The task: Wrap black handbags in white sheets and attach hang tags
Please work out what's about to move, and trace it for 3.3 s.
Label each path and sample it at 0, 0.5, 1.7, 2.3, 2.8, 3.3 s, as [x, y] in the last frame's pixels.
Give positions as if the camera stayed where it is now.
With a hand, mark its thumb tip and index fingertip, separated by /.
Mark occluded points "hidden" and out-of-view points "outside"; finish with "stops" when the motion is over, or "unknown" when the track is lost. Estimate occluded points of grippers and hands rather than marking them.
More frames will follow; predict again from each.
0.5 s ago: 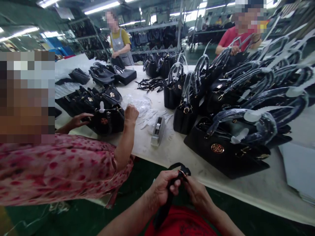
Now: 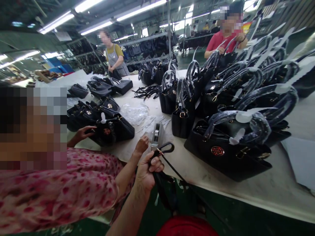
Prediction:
black shoulder strap with gold buckle: [165, 172] [209, 197] [204, 190] [196, 189] [199, 189] [199, 186]
left hand: [155, 151]/[156, 155] [210, 194]/[207, 194] [170, 215]/[171, 210] [202, 205]/[200, 185] [198, 200]/[200, 195] [174, 203]/[174, 198]

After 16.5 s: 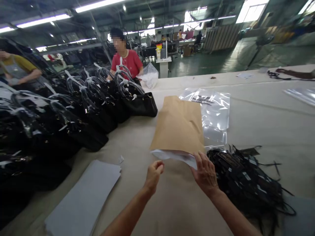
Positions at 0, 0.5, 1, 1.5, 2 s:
left hand: [165, 164]/[164, 164] [171, 165]/[171, 162] [172, 156]/[171, 153] [175, 149]/[171, 150] [165, 150]/[166, 148]
right hand: [193, 165]/[194, 154] [189, 154]/[187, 143] [176, 154]/[172, 145] [177, 152]/[171, 142] [177, 150]/[174, 141]

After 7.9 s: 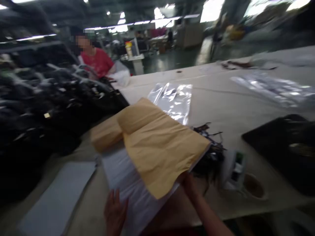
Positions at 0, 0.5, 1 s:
stack of white sheets in brown paper: [145, 157] [152, 154] [144, 157]
left hand: [125, 197]/[119, 190] [114, 208]/[110, 211] [114, 201]/[112, 202]

